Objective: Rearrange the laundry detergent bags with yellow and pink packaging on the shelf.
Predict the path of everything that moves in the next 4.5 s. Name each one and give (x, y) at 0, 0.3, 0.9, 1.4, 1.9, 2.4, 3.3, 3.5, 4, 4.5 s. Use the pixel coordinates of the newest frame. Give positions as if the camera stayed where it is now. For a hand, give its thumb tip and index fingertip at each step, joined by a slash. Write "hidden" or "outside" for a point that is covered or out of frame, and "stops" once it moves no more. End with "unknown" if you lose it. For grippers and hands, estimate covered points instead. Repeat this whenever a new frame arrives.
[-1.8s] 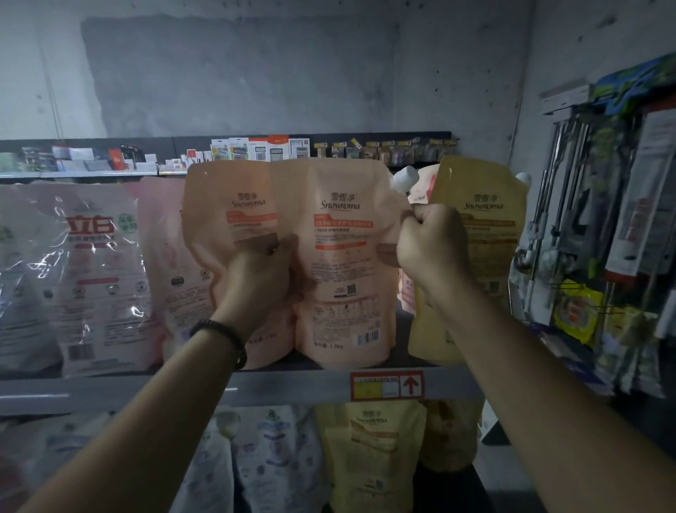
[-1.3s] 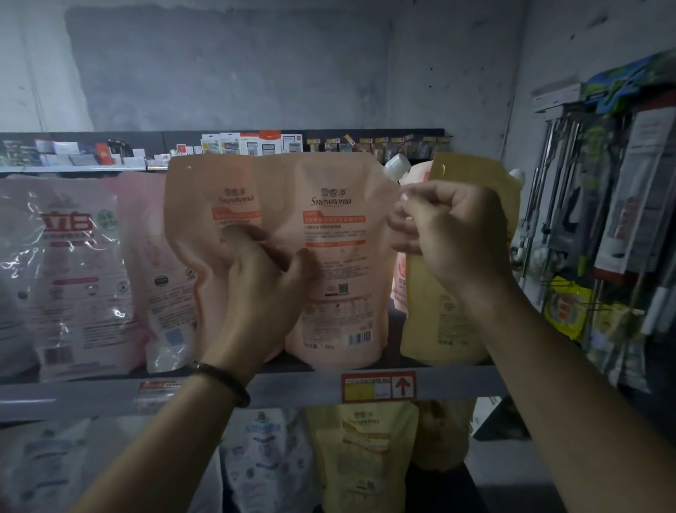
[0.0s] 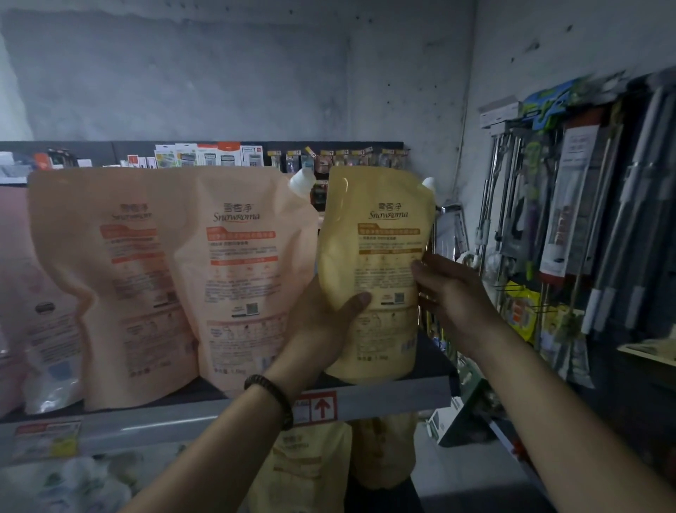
yellow Snowroma detergent pouch: (375, 273) (380, 271) (410, 230) (448, 310) (444, 447) (412, 481) (401, 472) stops
left hand: (368, 288)/(359, 272) (365, 290)/(356, 277) (376, 266)/(370, 247) (403, 355)/(398, 323) (395, 473)/(389, 442) (377, 491)/(367, 495) (379, 488)/(375, 480) (386, 485)/(373, 467) (393, 502)/(372, 484) (370, 481)/(358, 469)
right hand: (412, 265)/(399, 255) (406, 268)/(404, 257) (445, 233)/(470, 226) (500, 330)/(507, 277) (472, 463)/(474, 412) (438, 490)/(444, 451) (419, 474)/(424, 442) (416, 466)/(422, 442) (421, 459)/(432, 437) (412, 467)/(417, 454)

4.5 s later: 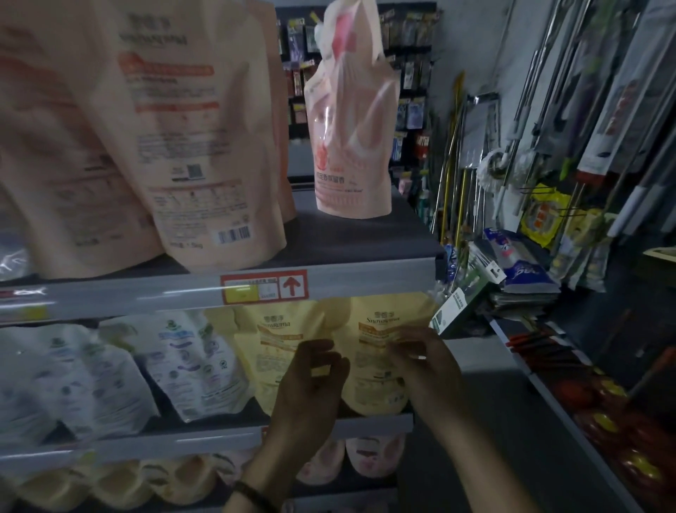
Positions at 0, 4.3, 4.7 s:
peach Snowroma detergent pouch: (185, 132) hidden (344, 136)

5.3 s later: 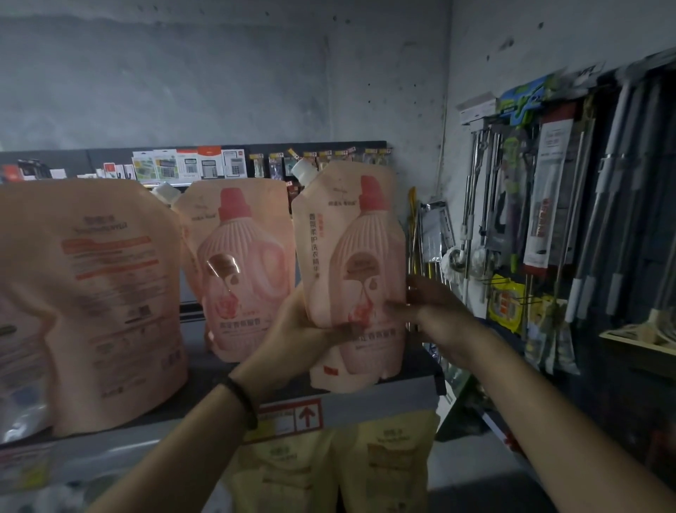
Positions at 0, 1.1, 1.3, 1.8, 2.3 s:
left hand: (358, 327)/(350, 289) (356, 359)/(352, 317) (362, 351)/(350, 315) (363, 343)/(313, 316) unknown
right hand: (381, 308)/(381, 285) (409, 313)/(408, 304) (414, 318)/(411, 302) (442, 327)/(436, 314) unknown

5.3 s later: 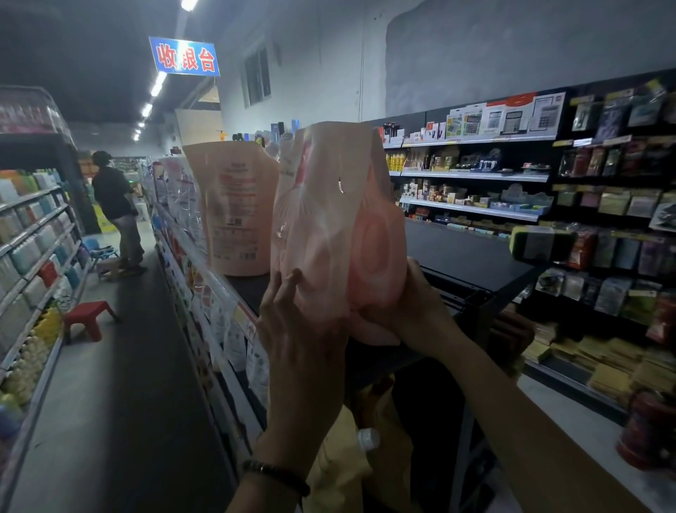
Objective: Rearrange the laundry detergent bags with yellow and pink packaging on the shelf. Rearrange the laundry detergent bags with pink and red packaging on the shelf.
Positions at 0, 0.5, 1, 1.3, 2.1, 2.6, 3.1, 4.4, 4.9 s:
peach Snowroma detergent pouch: (235, 208) (235, 208) (235, 208) (235, 208) (235, 208) (235, 208) (235, 208) (234, 205) (212, 198)

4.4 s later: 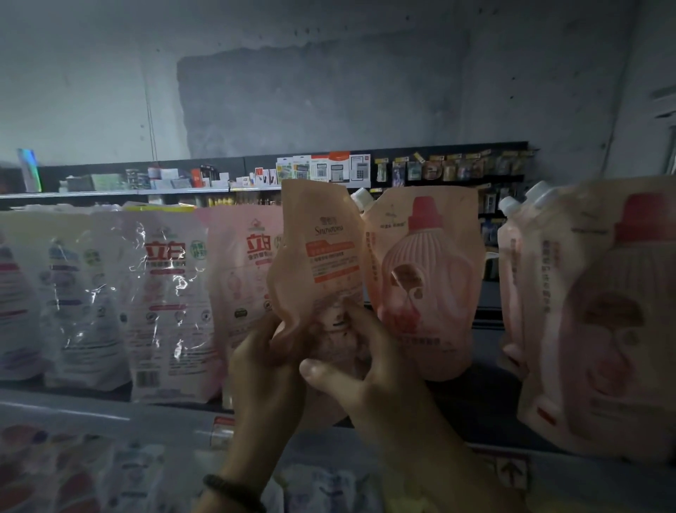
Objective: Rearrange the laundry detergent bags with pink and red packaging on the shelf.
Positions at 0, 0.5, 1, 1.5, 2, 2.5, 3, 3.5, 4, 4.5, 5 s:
peach Snowroma detergent pouch: (319, 291) (335, 286) (367, 304) (397, 298) (425, 300) (428, 302) (434, 305) (441, 306) stops
peach Snowroma detergent pouch: (425, 280) (425, 280) (425, 280) (425, 280) hidden hidden hidden hidden (427, 194) (416, 194) (427, 192)
right hand: (302, 363)/(328, 302) (299, 344)/(318, 309) (371, 291)/(360, 288) (435, 268)/(416, 279) (467, 265)/(455, 271) (487, 358)/(496, 345) (495, 373)/(506, 371) (524, 137)/(524, 158) (452, 181)/(446, 180) (455, 194)/(450, 197) (468, 196)/(470, 202)

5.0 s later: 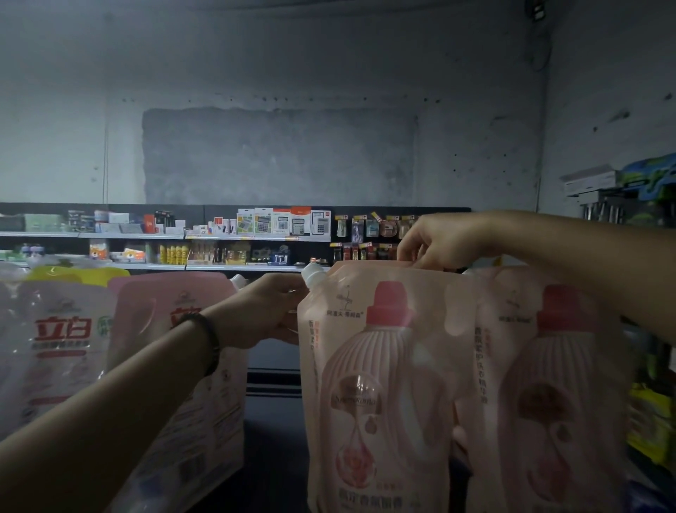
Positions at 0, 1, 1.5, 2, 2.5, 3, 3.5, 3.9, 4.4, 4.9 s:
peach Snowroma detergent pouch: (370, 265) (325, 317) (299, 347) (299, 347) (299, 347) (299, 347) (299, 347) (299, 347) hidden hidden
pink and red Liby detergent pouch: (185, 402) (185, 402) (185, 402) (185, 402) (157, 397) (154, 383) (172, 389) (223, 395) (260, 395) (249, 396)
left hand: (313, 295)/(331, 304) (289, 287)/(301, 298) (211, 325)/(223, 318) (99, 410)/(81, 389) (62, 451)/(102, 407) (33, 462)/(114, 407) (69, 448)/(153, 437) (145, 454)/(173, 435) (219, 471)/(227, 413) (217, 475)/(218, 419)
right hand: (407, 273)/(409, 278) (403, 255)/(400, 259) (351, 261)/(354, 273) (220, 435)/(229, 420) (129, 470)/(175, 410) (100, 453)/(129, 419) (136, 414)/(149, 422) (219, 404)/(204, 457) (261, 398)/(264, 429) (281, 450)/(284, 418)

